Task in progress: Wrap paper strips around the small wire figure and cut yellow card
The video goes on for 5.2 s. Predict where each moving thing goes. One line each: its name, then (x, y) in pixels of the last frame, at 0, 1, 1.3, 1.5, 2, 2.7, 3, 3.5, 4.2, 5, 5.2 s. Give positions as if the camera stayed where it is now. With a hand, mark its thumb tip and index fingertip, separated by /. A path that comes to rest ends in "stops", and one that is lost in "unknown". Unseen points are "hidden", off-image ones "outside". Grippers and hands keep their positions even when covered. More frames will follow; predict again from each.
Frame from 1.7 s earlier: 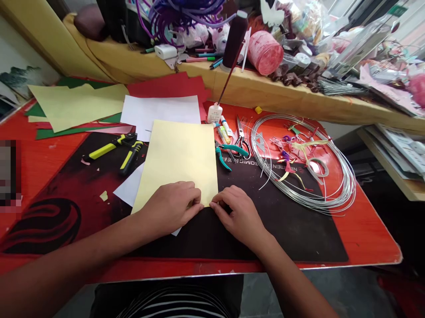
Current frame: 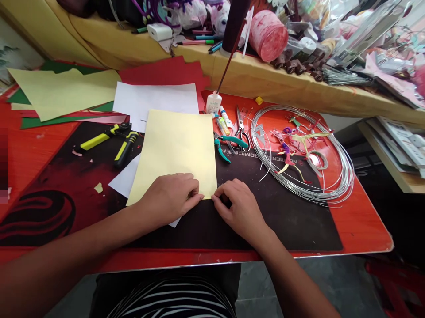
left hand: (197, 194)/(189, 199) (196, 193)/(189, 198) (198, 200)/(205, 203) (194, 200)/(204, 204) (191, 199)/(206, 202) (193, 200)/(207, 201) (193, 201)/(208, 201) (192, 201)/(208, 201) (188, 200)/(188, 205) (189, 196)/(185, 201) (189, 196)/(184, 201)

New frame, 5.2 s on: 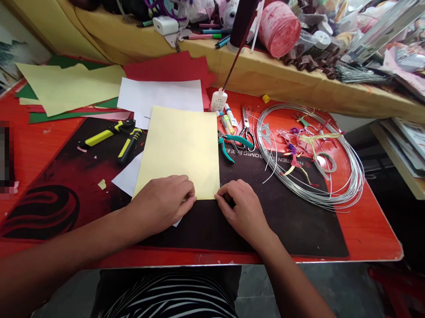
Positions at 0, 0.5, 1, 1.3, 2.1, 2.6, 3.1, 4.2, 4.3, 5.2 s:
left hand: (192, 195)/(187, 200) (188, 195)/(183, 200) (186, 196)/(179, 201) (184, 196)/(180, 197) (175, 200)/(173, 202) (174, 196)/(171, 203) (173, 197)/(172, 203) (174, 198)/(171, 204) stops
right hand: (218, 194)/(220, 201) (217, 194)/(219, 201) (218, 193)/(220, 201) (218, 193)/(220, 201) (218, 194)/(220, 201) (218, 194)/(220, 201) (219, 193)/(219, 200) (199, 196)/(200, 202) stops

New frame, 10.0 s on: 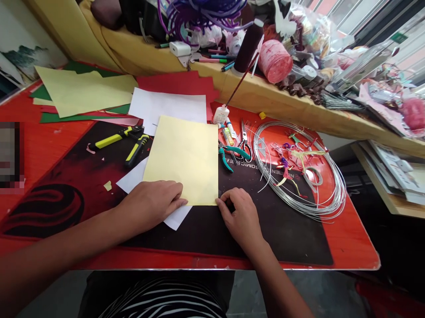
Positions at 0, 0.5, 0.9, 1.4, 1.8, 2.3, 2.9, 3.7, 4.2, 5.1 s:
left hand: (183, 197)/(172, 203) (197, 201)/(190, 203) (196, 197)/(192, 201) (201, 199)/(192, 198) (201, 199)/(192, 199) (184, 196)/(178, 201) (185, 200)/(177, 203) (177, 198)/(177, 203) (191, 200)/(182, 197) (177, 205)/(176, 205)
right hand: (219, 198)/(223, 206) (218, 198)/(222, 205) (217, 198)/(220, 206) (217, 198)/(221, 205) (213, 199)/(217, 205) (217, 200)/(219, 206) (216, 199)/(217, 204) (219, 199)/(218, 203) (211, 201)/(215, 202) (218, 201)/(216, 204)

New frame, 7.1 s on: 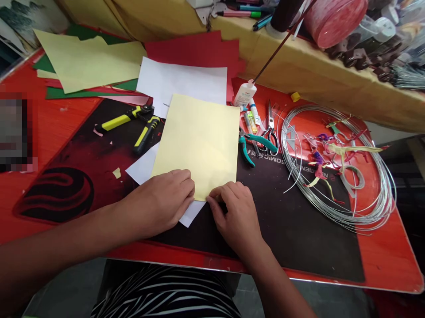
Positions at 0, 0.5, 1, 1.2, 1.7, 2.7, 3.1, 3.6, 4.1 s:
left hand: (190, 194)/(186, 202) (194, 193)/(187, 200) (198, 196)/(187, 199) (199, 196)/(188, 199) (199, 194)/(188, 199) (184, 194)/(192, 199) (201, 195)/(194, 194) (194, 195)/(190, 197) (185, 193)/(189, 198)
right hand: (210, 195)/(211, 202) (210, 196)/(211, 202) (210, 195)/(211, 202) (210, 195)/(211, 202) (210, 195)/(211, 202) (220, 194)/(220, 202) (221, 199)/(221, 204) (222, 200)/(220, 206) (240, 201)/(237, 205)

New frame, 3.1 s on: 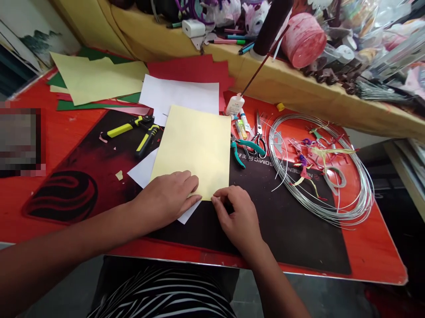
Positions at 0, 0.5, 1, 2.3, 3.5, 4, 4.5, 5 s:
pale yellow rectangular card sheet: (193, 153) (194, 152) (194, 152) (193, 153) (193, 149) (191, 138) (137, 103) (146, 139)
left hand: (197, 194)/(190, 194) (190, 194)/(186, 197) (181, 192)/(185, 197) (191, 197)/(187, 196) (203, 193)/(210, 193) (185, 166)/(206, 167) (171, 141)/(175, 138) (98, 105)/(98, 115)
right hand: (215, 197)/(214, 201) (216, 198)/(214, 203) (232, 198)/(230, 203) (228, 198)/(225, 201) (233, 159)/(229, 161) (239, 160)/(235, 162) (237, 161)/(233, 163) (240, 156)/(231, 155)

